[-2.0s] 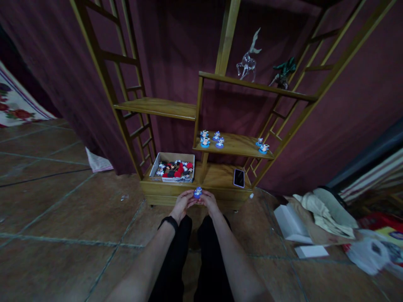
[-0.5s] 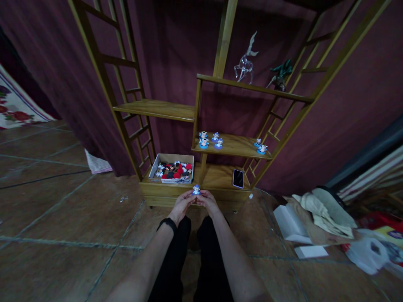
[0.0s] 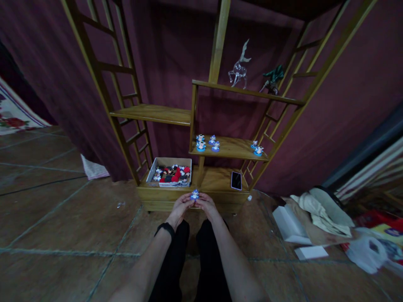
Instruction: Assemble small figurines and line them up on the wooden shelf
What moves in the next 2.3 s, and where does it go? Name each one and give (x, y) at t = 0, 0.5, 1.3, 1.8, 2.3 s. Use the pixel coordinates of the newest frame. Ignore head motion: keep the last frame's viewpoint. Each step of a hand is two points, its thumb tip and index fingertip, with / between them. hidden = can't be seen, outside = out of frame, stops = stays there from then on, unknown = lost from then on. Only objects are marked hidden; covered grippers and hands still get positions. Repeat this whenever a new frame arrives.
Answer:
purple and white duck figurine with base: (195, 195) (195, 197) (196, 199) (199, 196) (204, 195)
right hand: (196, 200)/(197, 195) (197, 200)/(197, 196) (199, 202)/(196, 199) (199, 198)/(198, 196) (205, 194)/(205, 189)

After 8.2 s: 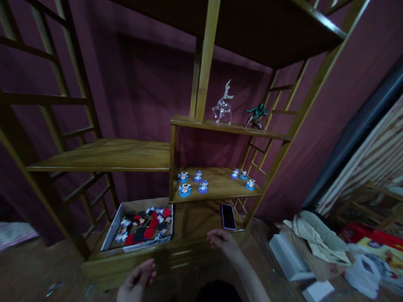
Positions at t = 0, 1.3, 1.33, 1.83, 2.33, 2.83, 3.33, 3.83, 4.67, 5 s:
purple and white duck figurine: hidden hidden hidden hidden (149, 214) (108, 219) (103, 226) (109, 220) (152, 212) (159, 213)
round purple figurine base: hidden hidden hidden hidden hidden hidden (154, 214) (154, 214) (161, 219) (166, 220)
left hand: (152, 264)/(155, 261) (97, 228)/(90, 225) stops
right hand: (213, 236)/(210, 235) (153, 217)/(152, 211) (152, 219)/(151, 213) (157, 211)/(154, 210) (153, 212)/(151, 208) (115, 220)/(116, 218) (161, 211)/(158, 210) (160, 212)/(157, 209) (163, 221)/(165, 217) (166, 214)/(164, 214)

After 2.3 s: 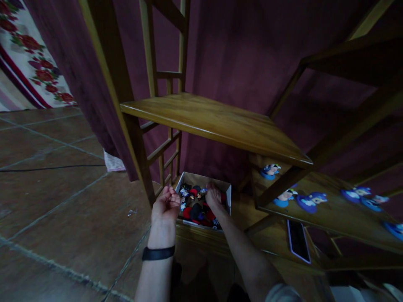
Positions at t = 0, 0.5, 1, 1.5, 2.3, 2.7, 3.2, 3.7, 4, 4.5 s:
purple and white duck figurine: (205, 191) (177, 189) (172, 194) (177, 190) (223, 201) (229, 205) (232, 208) (227, 206) (233, 213) (236, 218)
round purple figurine base: hidden hidden (211, 195) (211, 195) (229, 212) (237, 217) (235, 217) (232, 217) (225, 217) (229, 221)
right hand: (209, 191)/(208, 186) (183, 194)/(183, 190) (218, 194)/(213, 191) (216, 194)/(212, 189) (231, 215)/(233, 210) (237, 210)/(233, 208) (239, 207)/(229, 208) (234, 212)/(230, 204) (233, 219)/(231, 211) (239, 216)/(235, 214)

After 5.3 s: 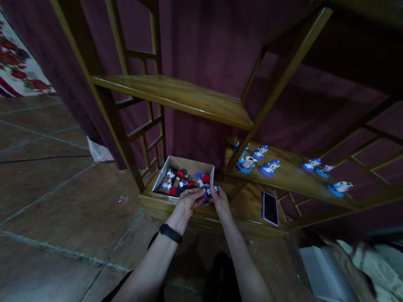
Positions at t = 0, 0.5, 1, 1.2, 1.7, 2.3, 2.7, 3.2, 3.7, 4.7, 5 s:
purple and white duck figurine: (213, 190) (211, 190) (210, 190) (209, 190) (208, 189) (208, 188) (207, 188) (207, 193) (202, 186) (208, 189) (208, 190)
right hand: (213, 188)/(210, 187) (210, 190)/(209, 188) (208, 190)/(207, 189) (208, 191)/(207, 189) (206, 190)/(206, 188) (206, 191)/(207, 188) (208, 192)/(208, 187) (210, 190)/(208, 183) (208, 190)/(206, 185) (205, 192)/(206, 188) (204, 194)/(204, 190)

